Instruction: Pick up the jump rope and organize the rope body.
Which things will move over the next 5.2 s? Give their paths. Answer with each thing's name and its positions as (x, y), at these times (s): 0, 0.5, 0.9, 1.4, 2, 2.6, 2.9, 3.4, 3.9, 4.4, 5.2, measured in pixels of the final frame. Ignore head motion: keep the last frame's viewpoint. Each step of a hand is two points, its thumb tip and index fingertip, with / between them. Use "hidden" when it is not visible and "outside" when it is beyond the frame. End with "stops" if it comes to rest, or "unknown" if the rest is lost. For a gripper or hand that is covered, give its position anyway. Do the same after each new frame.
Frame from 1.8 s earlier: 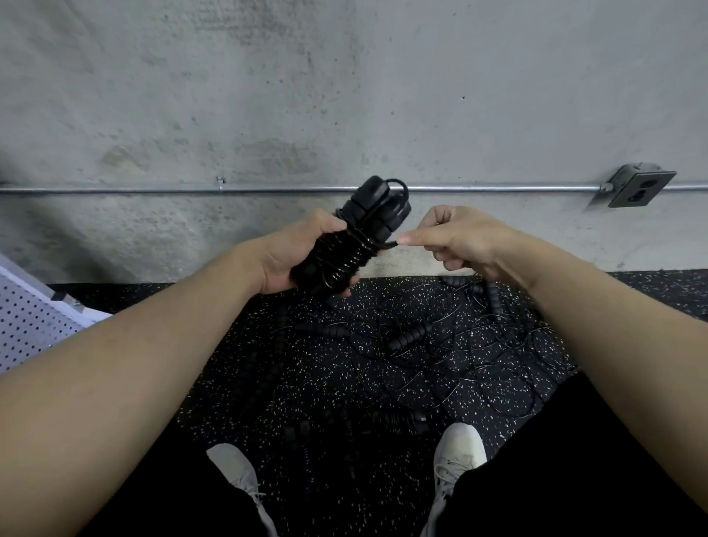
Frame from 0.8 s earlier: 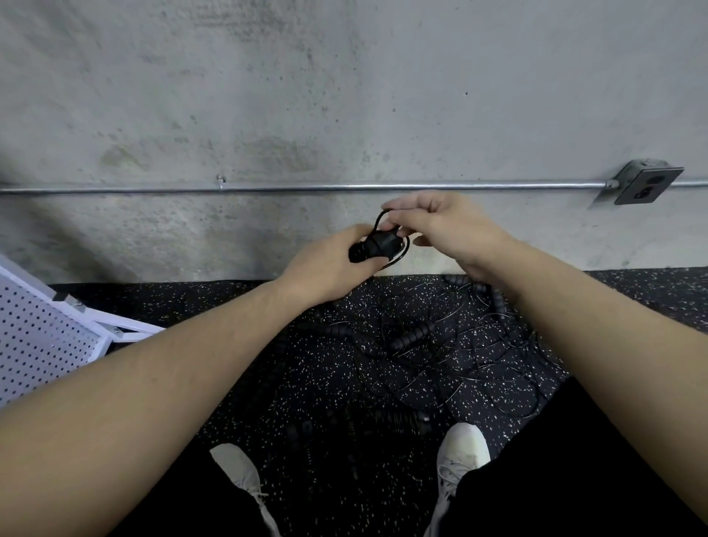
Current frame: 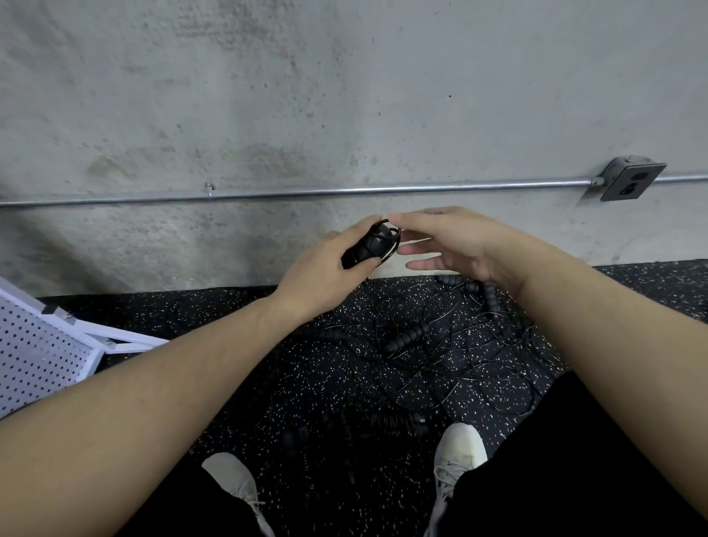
bundled black jump rope: (370, 246) (369, 246) (375, 251) (355, 243) (363, 239) (365, 235) (361, 239) (371, 249) (371, 278) (372, 259) (334, 311)
left hand: (378, 259)/(379, 208) (375, 255)/(382, 214) (382, 261)/(392, 220) (363, 242)/(376, 216) (371, 243)/(377, 207) (383, 258)/(368, 216) (359, 266)/(351, 215) (377, 281)/(369, 218) (367, 305)/(363, 255) (392, 261)/(393, 257) (355, 265)/(361, 267)
right hand: (387, 221)/(388, 230) (395, 240)/(398, 236) (396, 236)/(408, 225) (386, 234)/(382, 234) (384, 225)/(388, 217) (392, 221)/(398, 211) (381, 228)/(383, 223) (397, 213)/(403, 200) (392, 242)/(381, 226) (394, 220)/(389, 203) (372, 212)/(369, 214)

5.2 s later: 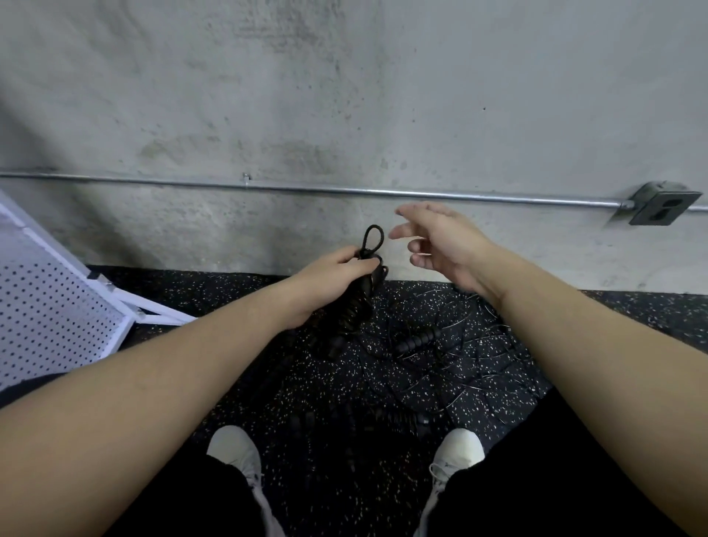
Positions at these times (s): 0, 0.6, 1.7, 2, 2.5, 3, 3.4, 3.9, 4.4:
bundled black jump rope: (354, 301) (295, 322) (324, 431) stops
black jump rope with foam handles: hidden hidden (271, 354) (271, 354) (276, 356) (285, 353) (301, 308) (332, 271) (327, 261)
left hand: (377, 260)/(383, 263) (294, 266)/(307, 266) (291, 379)/(295, 384) (281, 364)/(289, 367) (278, 365)/(273, 358) (294, 365)/(289, 349) (307, 316)/(311, 306) (348, 262)/(347, 271) (355, 205)/(358, 211)
right hand: (399, 212)/(396, 215) (311, 284)/(313, 287) (316, 397)/(326, 392) (331, 368)/(331, 370) (322, 348)/(319, 351) (327, 340)/(322, 344) (334, 302)/(334, 282) (346, 282)/(344, 276) (402, 221)/(390, 258)

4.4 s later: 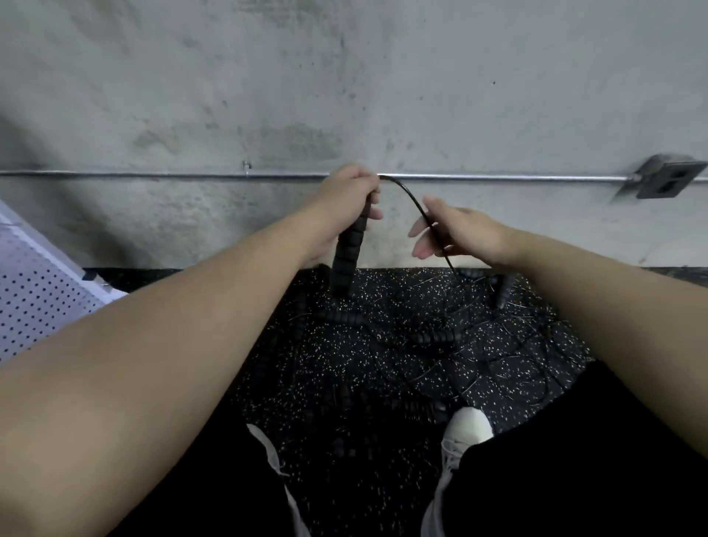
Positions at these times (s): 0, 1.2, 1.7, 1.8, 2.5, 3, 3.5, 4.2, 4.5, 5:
black jump rope with foam handles: (352, 241) (444, 196) (389, 200) (385, 216) (420, 207) (395, 205) (450, 218) (407, 193) (376, 204) (432, 222)
left hand: (373, 184)/(378, 190) (452, 205)/(429, 224) (382, 188)/(372, 215) (379, 229)/(362, 244) (419, 189)/(400, 212) (380, 193)/(370, 212) (446, 211)/(433, 230) (387, 162)/(373, 194) (364, 193)/(357, 218) (442, 232)/(425, 242)
right hand: (423, 199)/(410, 238) (440, 182)/(447, 203) (463, 206)/(474, 251) (459, 201)/(474, 237) (452, 192)/(452, 248) (484, 182)/(501, 218) (441, 198)/(473, 213) (450, 253)/(455, 282) (463, 209)/(472, 228) (436, 223)/(453, 234)

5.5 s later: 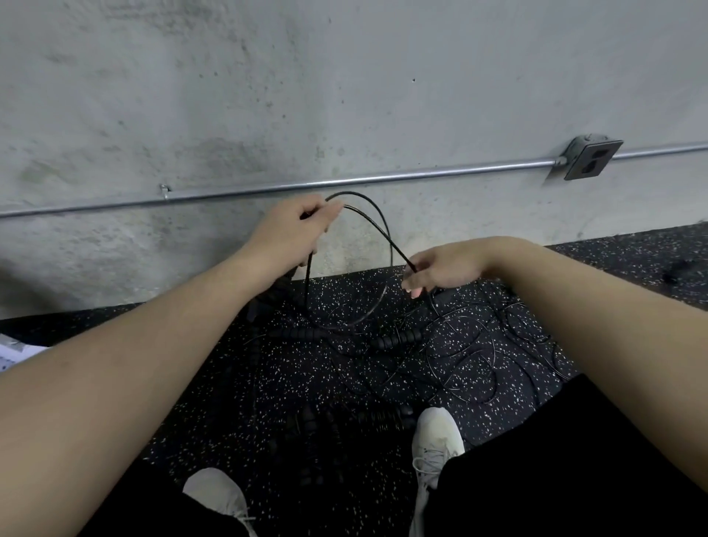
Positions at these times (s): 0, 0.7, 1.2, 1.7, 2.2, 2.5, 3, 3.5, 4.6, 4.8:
black jump rope with foam handles: (348, 227) (378, 240) (364, 220) (338, 258) (392, 237) (356, 214) (389, 255) (404, 234) (408, 243) (418, 263)
left hand: (339, 202)/(326, 231) (382, 241)/(376, 258) (348, 202)/(339, 228) (328, 248)/(331, 241) (387, 228)/(367, 254) (318, 193)/(313, 222) (400, 261)/(393, 210) (386, 222)/(373, 242) (381, 215)/(375, 240) (395, 254)/(393, 246)
right hand: (402, 284)/(405, 287) (390, 231)/(390, 232) (408, 273)/(412, 286) (398, 240)/(394, 255) (413, 249)/(431, 268) (441, 276)/(447, 290) (425, 251)/(419, 271) (446, 291)/(464, 306) (499, 327)/(497, 341) (504, 299)/(492, 313)

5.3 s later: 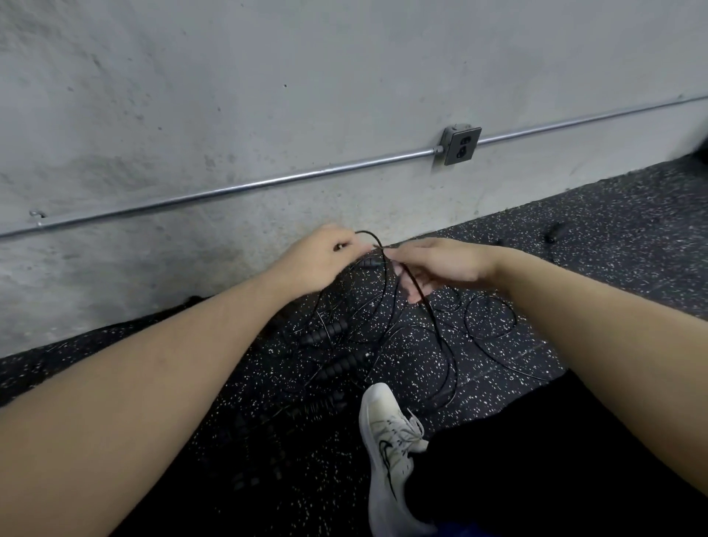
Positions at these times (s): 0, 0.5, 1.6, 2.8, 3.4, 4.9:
black jump rope with foam handles: (378, 255) (367, 257) (370, 259) (366, 239) (378, 248) (377, 299)
left hand: (368, 243)/(356, 261) (358, 261)/(365, 236) (349, 258)/(345, 254) (338, 209)/(334, 223) (311, 216)/(305, 236) (420, 303)/(414, 300)
right hand: (386, 253)/(393, 278) (393, 265)/(385, 277) (415, 271)/(407, 276) (403, 244)/(400, 248) (444, 189)/(434, 195) (392, 202)/(390, 212)

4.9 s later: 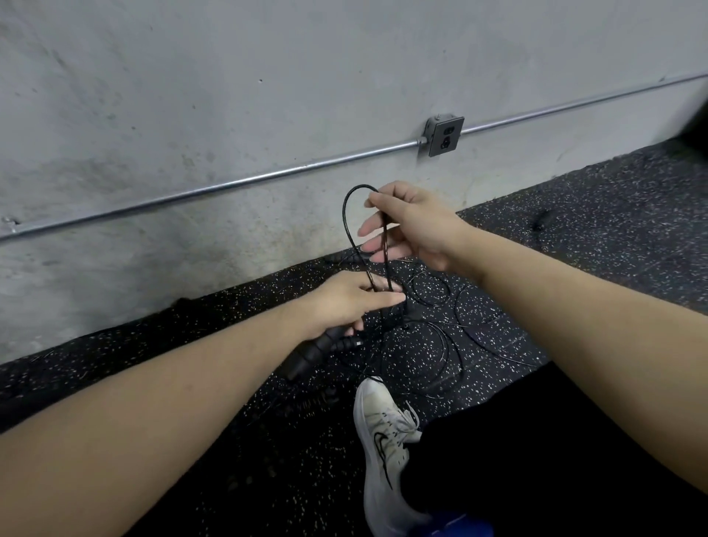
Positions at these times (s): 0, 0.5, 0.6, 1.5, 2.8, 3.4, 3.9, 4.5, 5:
black jump rope with foam handles: (360, 293) (351, 288) (349, 289) (359, 279) (235, 263) (166, 277) (127, 268) (130, 258) (149, 225)
left hand: (402, 296)/(397, 293) (388, 255)/(392, 270) (384, 246)/(390, 260) (381, 266)/(375, 290) (201, 205)/(213, 246) (127, 229)/(128, 215) (98, 246)/(67, 193) (107, 215)/(65, 169) (147, 234)/(167, 229)
right hand: (370, 195)/(368, 205) (404, 293)/(383, 280) (402, 331)/(368, 322) (391, 186)/(379, 219) (258, 200)/(263, 211) (134, 224)/(157, 187) (95, 218)/(104, 205) (99, 217)/(102, 203) (141, 179)/(150, 178)

